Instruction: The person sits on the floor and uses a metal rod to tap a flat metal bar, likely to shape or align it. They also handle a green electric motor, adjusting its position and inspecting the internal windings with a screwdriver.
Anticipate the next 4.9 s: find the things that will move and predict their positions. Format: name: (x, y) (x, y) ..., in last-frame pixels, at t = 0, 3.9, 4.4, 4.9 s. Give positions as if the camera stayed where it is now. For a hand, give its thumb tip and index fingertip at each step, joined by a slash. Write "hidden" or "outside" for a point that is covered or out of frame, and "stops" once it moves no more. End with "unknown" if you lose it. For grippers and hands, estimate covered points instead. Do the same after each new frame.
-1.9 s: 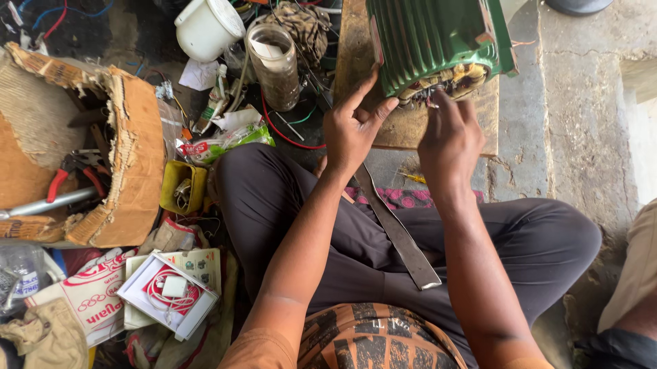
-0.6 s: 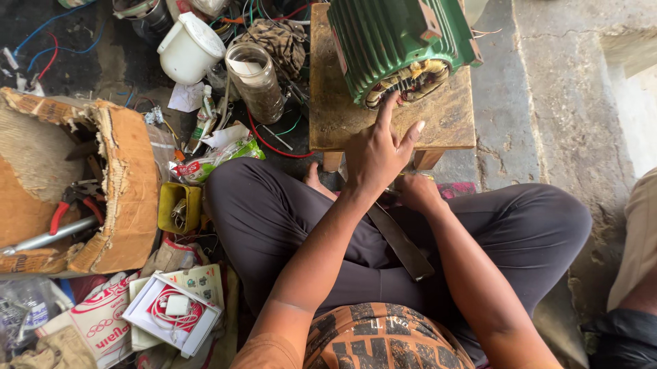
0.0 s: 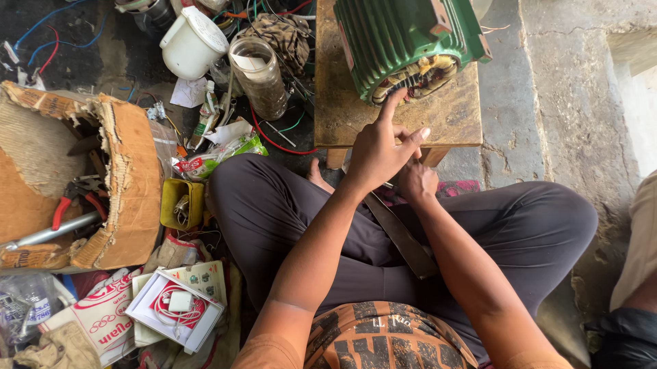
green electric motor: (409, 43) (425, 34) stops
small yellow screwdriver: hidden hidden (419, 66) (414, 104)
left hand: (427, 131)/(403, 85) (441, 49)/outside unknown
right hand: (405, 168)/(407, 166) (403, 94)/(406, 93) (408, 97)/(410, 92) (410, 103)/(414, 103)

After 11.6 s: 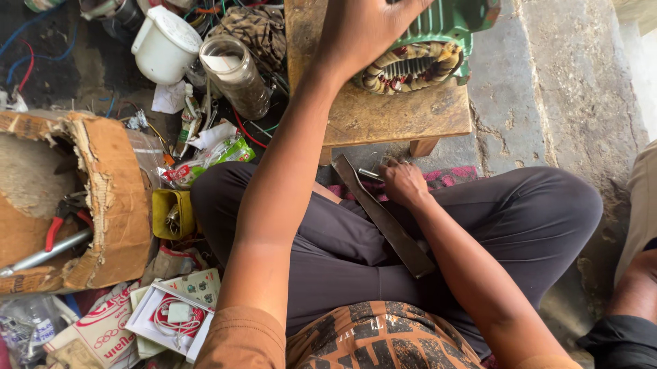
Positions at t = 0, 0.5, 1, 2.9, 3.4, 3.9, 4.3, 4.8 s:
green electric motor: hidden hidden hidden hidden (310, 28) (318, 31) (301, 14) (383, 33)
right hand: (389, 179)/(382, 171) (384, 173)/(378, 171) (382, 172)/(379, 169) (378, 180)/(371, 167) (382, 176)/(376, 167) (396, 156)/(398, 142) (363, 78)/(377, 8) (421, 87)/(453, 34)

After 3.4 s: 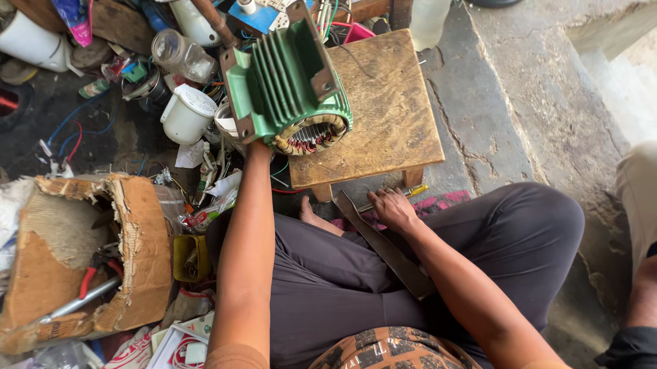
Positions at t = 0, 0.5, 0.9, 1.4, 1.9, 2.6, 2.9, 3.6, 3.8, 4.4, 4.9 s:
green electric motor: (289, 87) (291, 89) (276, 79) (343, 84) (334, 80) (334, 63) (333, 63) (341, 65) (338, 66) (302, 62) (274, 77)
left hand: (236, 98)/(259, 81) (218, 78)/(244, 60) (223, 96)/(224, 61) (289, 90)/(263, 64) (281, 89)/(266, 65) (310, 92)/(279, 47) (336, 98)/(299, 54) (312, 7)/(286, 10) (322, 9)/(296, 10) (254, 32)/(253, 34) (217, 80)/(227, 71)
right hand: (378, 204)/(372, 196) (372, 180)/(372, 168) (334, 119)/(336, 66) (380, 120)/(396, 77) (371, 101)/(364, 50) (361, 126)/(392, 63) (364, 126)/(395, 62) (369, 116)/(403, 51) (370, 116)/(399, 52) (351, 94)/(340, 11) (304, 105)/(283, 31)

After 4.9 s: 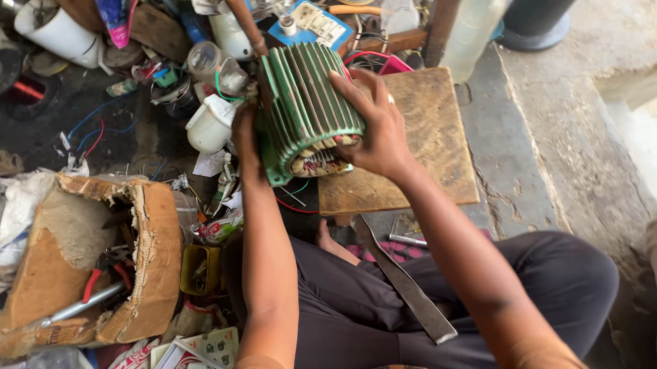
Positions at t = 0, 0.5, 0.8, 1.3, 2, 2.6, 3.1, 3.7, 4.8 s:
green electric motor: (310, 111) (322, 106) (348, 99) (348, 103) (373, 126) stops
flat dark metal bar: (402, 280) (402, 280) (402, 280) (402, 280) (402, 280) (402, 280) (417, 297) (430, 302) (408, 261)
short silver metal rod: (411, 241) (411, 241) (411, 241) (411, 241) (406, 248) (401, 235) (433, 272) (444, 295) hidden
left hand: (250, 104)/(260, 96) (250, 101)/(276, 76) (276, 93)/(293, 68) (308, 94)/(288, 60) (247, 93)/(272, 82) (189, 199)/(210, 184) (319, 249)/(334, 258) (422, 334)/(454, 339) (395, 278)/(422, 305)
right hand: (338, 142)/(331, 72) (356, 132)/(356, 77) (371, 127)/(379, 75) (378, 132)/(374, 81) (405, 254)/(402, 244) (397, 249)/(399, 236) (393, 286)/(393, 255) (417, 307)/(431, 264) (459, 310)/(452, 283)

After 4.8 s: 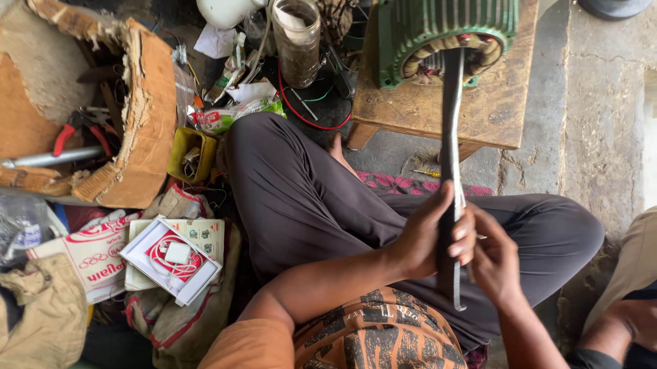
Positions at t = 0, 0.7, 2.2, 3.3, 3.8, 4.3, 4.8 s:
flat dark metal bar: (452, 174) (471, 161) (464, 146) (462, 163) (468, 162) (469, 161) (469, 157)
short silver metal rod: hidden (547, 77) (562, 86) (485, 111) (481, 106) (482, 102) (481, 95)
left hand: (441, 183)/(459, 214) (459, 152)/(476, 182) (451, 136)/(472, 162) (453, 157)/(470, 187) (456, 157)/(476, 186) (458, 156)/(480, 185) (459, 156)/(485, 186)
right hand: (465, 237)/(466, 212) (559, 85)/(544, 74) (568, 100)/(572, 87) (502, 121)/(494, 108) (500, 122)/(493, 105) (502, 119)/(493, 101) (500, 116)/(494, 93)

